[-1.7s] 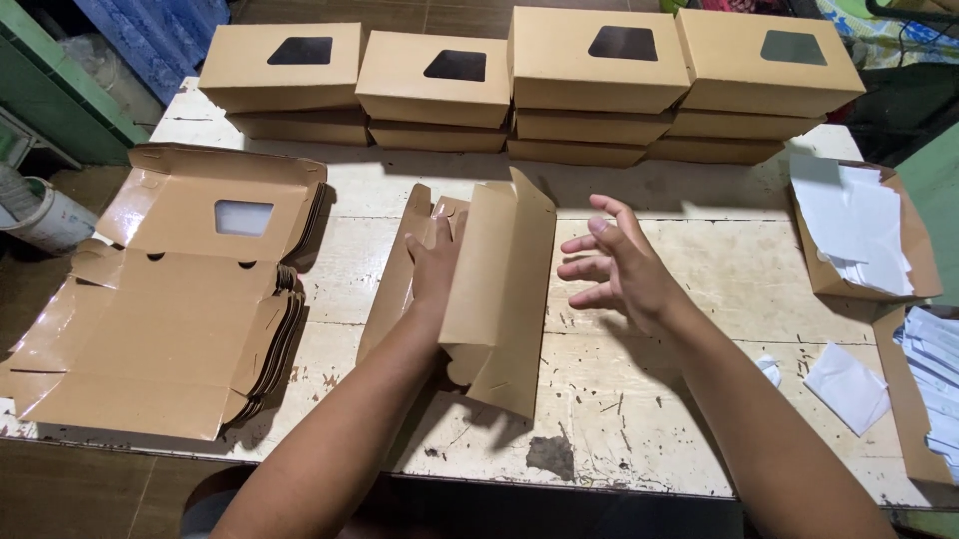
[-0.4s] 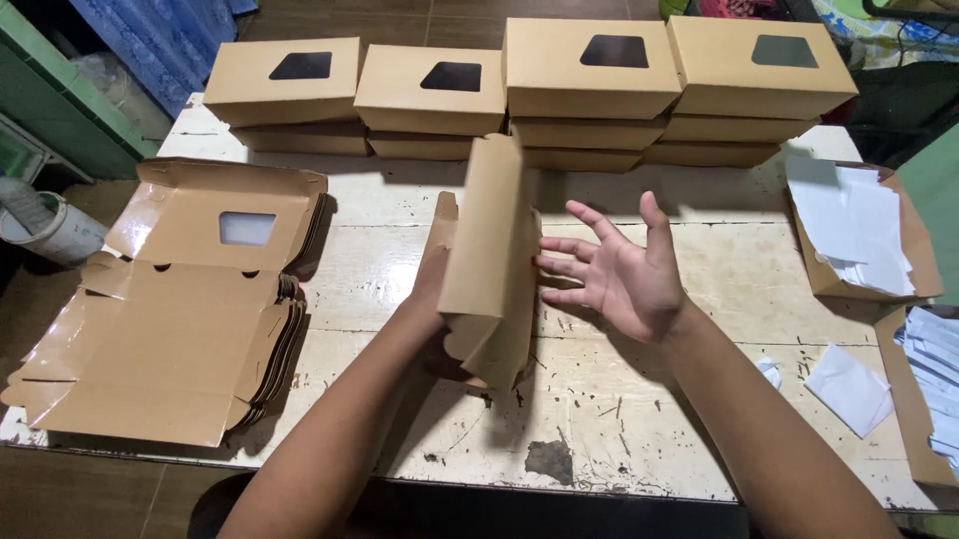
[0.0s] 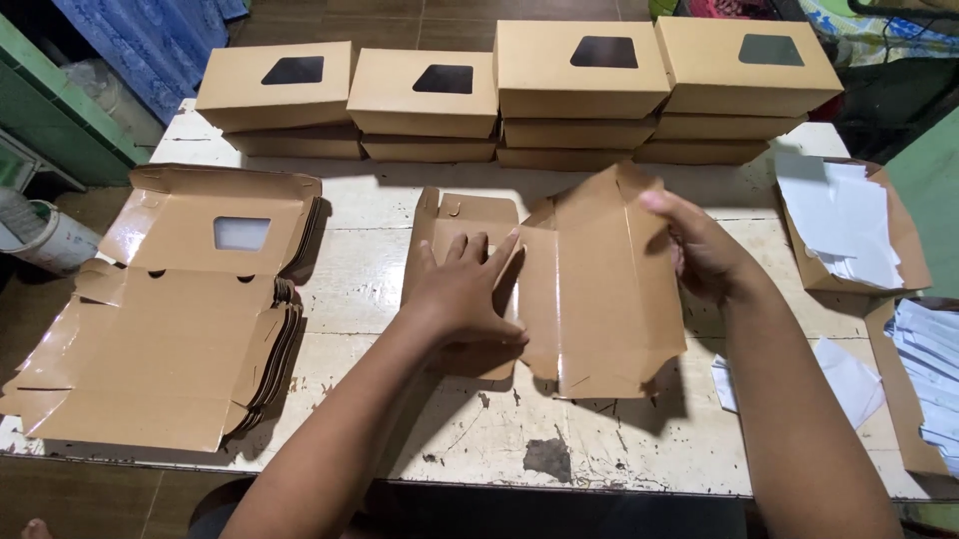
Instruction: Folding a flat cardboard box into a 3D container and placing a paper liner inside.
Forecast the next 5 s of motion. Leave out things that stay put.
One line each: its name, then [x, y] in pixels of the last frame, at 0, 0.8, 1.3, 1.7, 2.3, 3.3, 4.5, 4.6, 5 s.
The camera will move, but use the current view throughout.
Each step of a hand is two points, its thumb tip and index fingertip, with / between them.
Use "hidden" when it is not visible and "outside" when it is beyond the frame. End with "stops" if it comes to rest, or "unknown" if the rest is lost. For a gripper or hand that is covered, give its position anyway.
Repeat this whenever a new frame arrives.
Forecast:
brown cardboard box with window lid: [551, 287] [481, 315] [490, 324] [480, 309] [480, 311] [479, 326] [496, 260] [494, 256] [498, 246]
left hand: [525, 349]/[515, 237] [534, 251]/[531, 203] [534, 251]/[541, 234] [552, 256]/[566, 256] [569, 268]/[576, 268] [567, 274]/[582, 259] [581, 329]/[588, 321] [574, 311]/[578, 306] [564, 287]/[570, 286]
right hand: [651, 202]/[630, 215] [570, 257]/[554, 240] [593, 230]/[591, 240] [615, 227]/[590, 250] [590, 263]/[605, 267] [599, 228]/[545, 210] [625, 205]/[600, 209] [623, 243]/[601, 244] [639, 262]/[633, 265]

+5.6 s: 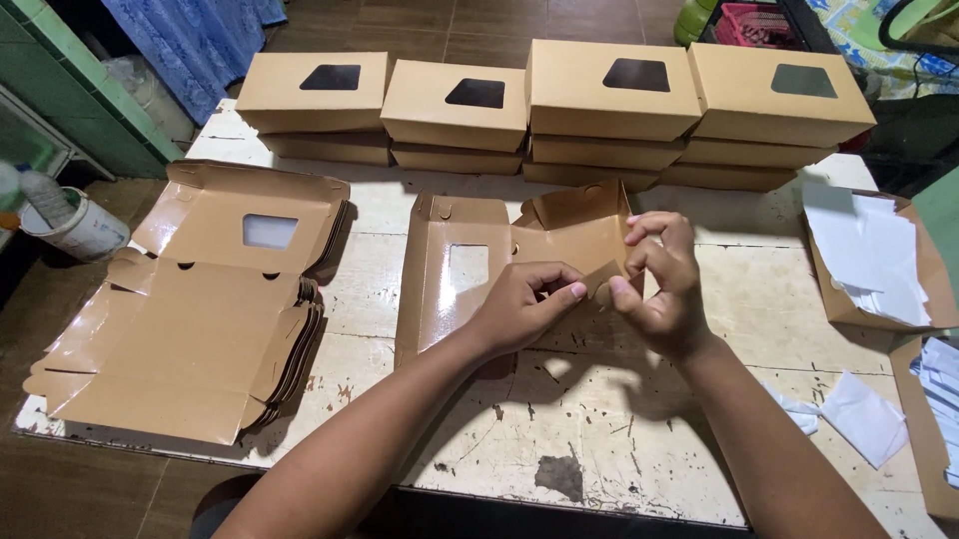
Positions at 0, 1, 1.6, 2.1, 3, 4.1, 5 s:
brown cardboard box with window lid: [520, 262] [518, 263] [506, 265] [509, 166] [588, 165] [650, 268] [653, 266]
left hand: [585, 283]/[590, 289] [586, 283]/[593, 271] [592, 304]/[585, 264] [592, 333]/[580, 322] [530, 243]/[549, 234] [552, 263]/[578, 223] [550, 257]/[569, 205]
right hand: [612, 279]/[646, 289] [600, 272]/[587, 246] [608, 298]/[604, 275] [637, 260]/[677, 276] [557, 292]/[561, 299] [598, 286]/[608, 282] [600, 312]/[608, 308]

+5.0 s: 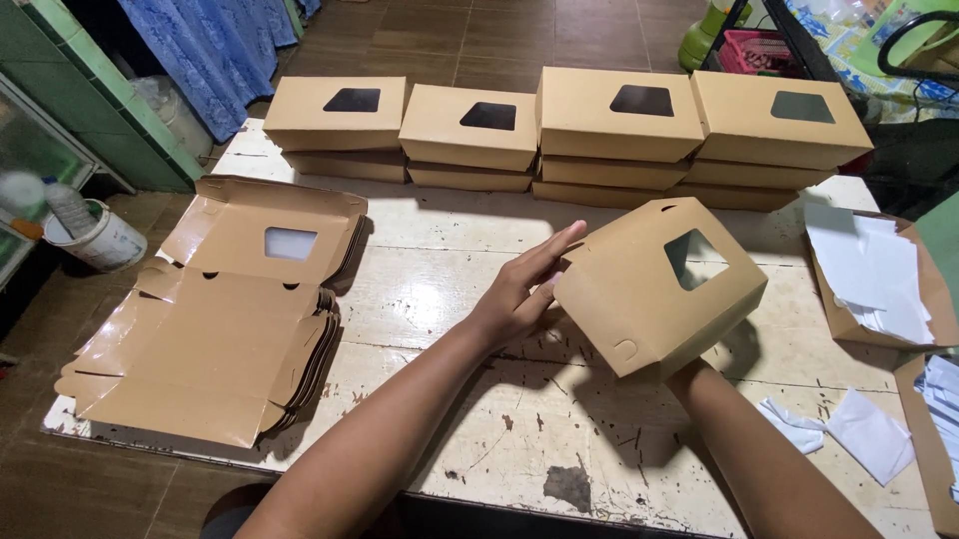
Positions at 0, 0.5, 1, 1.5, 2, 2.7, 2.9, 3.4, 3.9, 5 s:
brown cardboard box with window lid: [659, 284] [668, 281] [668, 273] [671, 273] [652, 248] [603, 281] [596, 284] [502, 288] [499, 270] [509, 264]
left hand: [559, 274]/[578, 225] [564, 272]/[584, 229] [571, 276]/[583, 234] [571, 270]/[582, 236] [561, 273]/[571, 234] [522, 238]/[510, 195] [524, 234]/[520, 227] [598, 293]/[574, 293] [587, 285]/[564, 274] [593, 287]/[592, 284]
right hand: [608, 329]/[615, 325] [612, 334]/[617, 329] [612, 331]/[615, 329] [578, 294]/[580, 292] [579, 296]/[577, 295] [712, 220]/[718, 224] [714, 234]/[719, 217] [613, 287]/[606, 296] [604, 289]/[615, 284] [613, 285]/[645, 254]

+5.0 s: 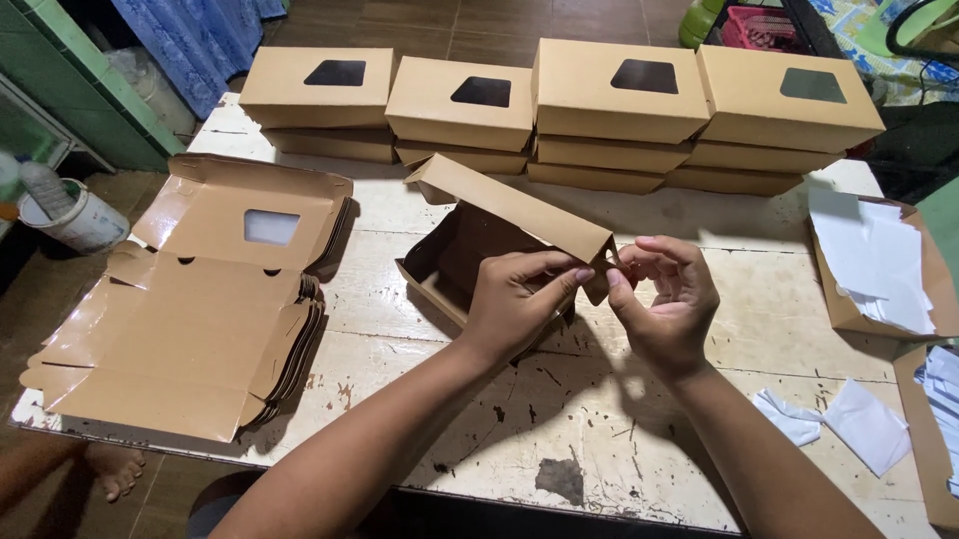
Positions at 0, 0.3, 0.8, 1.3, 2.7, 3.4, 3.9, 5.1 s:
brown cardboard box with window lid: [502, 247] [501, 243] [513, 237] [611, 286] [663, 295] [669, 298] [677, 298] [618, 265]
left hand: [590, 272]/[588, 268] [589, 271]/[586, 263] [587, 283]/[606, 260] [501, 219]/[497, 178] [571, 267]/[570, 258] [570, 265]/[567, 260] [573, 264]/[575, 259] [551, 251]/[549, 218]
right hand: [610, 269]/[644, 237] [602, 271]/[641, 237] [599, 269]/[622, 267] [732, 233]/[753, 221] [589, 274]/[590, 275] [584, 271]/[580, 281] [588, 270]/[587, 276] [762, 228]/[727, 251]

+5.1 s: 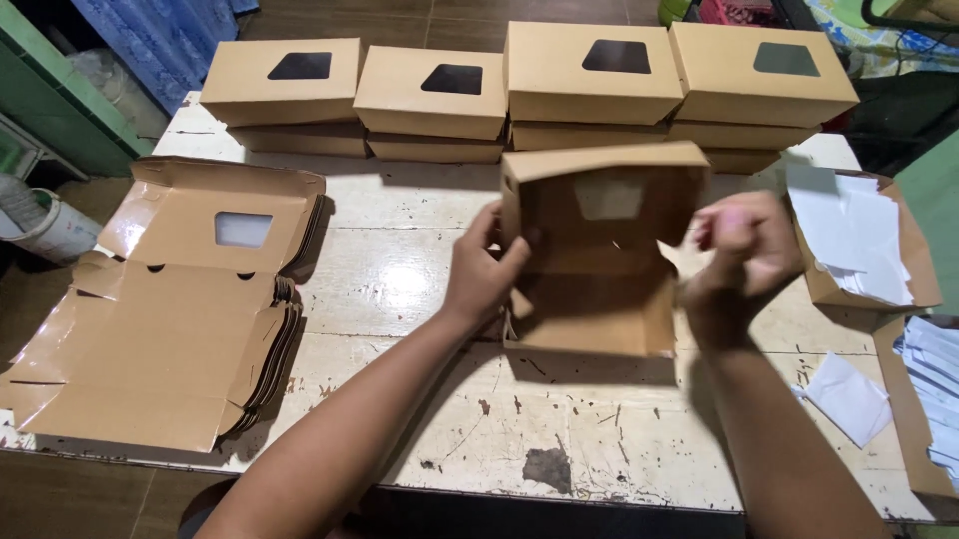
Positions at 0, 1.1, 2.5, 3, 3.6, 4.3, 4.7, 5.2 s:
brown cardboard box with window lid: [596, 252] [529, 216] [505, 201] [500, 201] [555, 191] [552, 238] [525, 242] [526, 238]
white paper liner sheet: hidden hidden hidden hidden hidden hidden [857, 222] [816, 192]
left hand: [529, 240]/[526, 207] [464, 203]/[417, 171] [552, 290]/[548, 272] [558, 290]/[550, 278] [574, 285]/[571, 259] [515, 253]/[489, 174] [457, 247]/[470, 211] [478, 234]/[478, 218]
right hand: [734, 208]/[701, 232] [632, 222]/[618, 203] [580, 261]/[580, 232] [576, 268]/[577, 238] [608, 268]/[603, 260] [620, 241]/[614, 199] [702, 182]/[700, 171] [774, 206]/[806, 198]

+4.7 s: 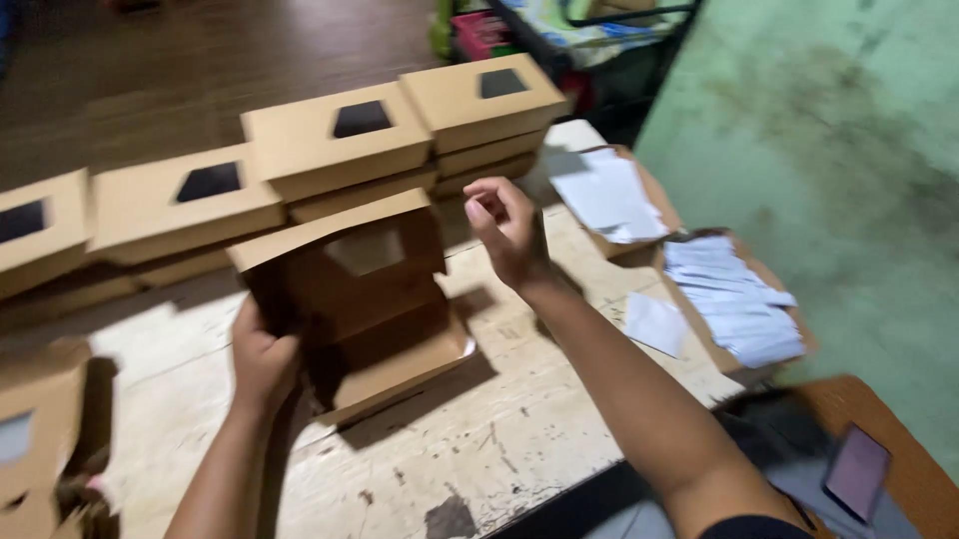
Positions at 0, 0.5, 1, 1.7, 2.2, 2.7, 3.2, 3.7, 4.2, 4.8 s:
brown cardboard box with window lid: [357, 307] [353, 304] [369, 303] [378, 291] [363, 298] [342, 303] [337, 299] [342, 302] [371, 301] [376, 293]
white paper liner sheet: [587, 195] [569, 172] [508, 155] [353, 370] [361, 369] [380, 356] stops
narrow white paper strip: hidden hidden hidden hidden hidden hidden hidden [755, 290] [506, 269] [366, 355]
left hand: [287, 342]/[286, 301] [300, 322]/[294, 306] [301, 327]/[299, 292] [307, 311]/[308, 285] [306, 319]/[302, 281] [297, 317]/[285, 299] [295, 312]/[283, 298] [298, 313]/[288, 300] [316, 314]/[301, 279] [306, 311]/[302, 288]
right hand: [469, 203]/[467, 192] [548, 193]/[567, 178] [518, 171]/[520, 166] [365, 449]/[358, 394] [369, 430]/[365, 369] [737, 254]/[703, 242] [753, 300]/[738, 300] [741, 295]/[737, 297] [540, 281]/[537, 272] [428, 292]/[455, 297]

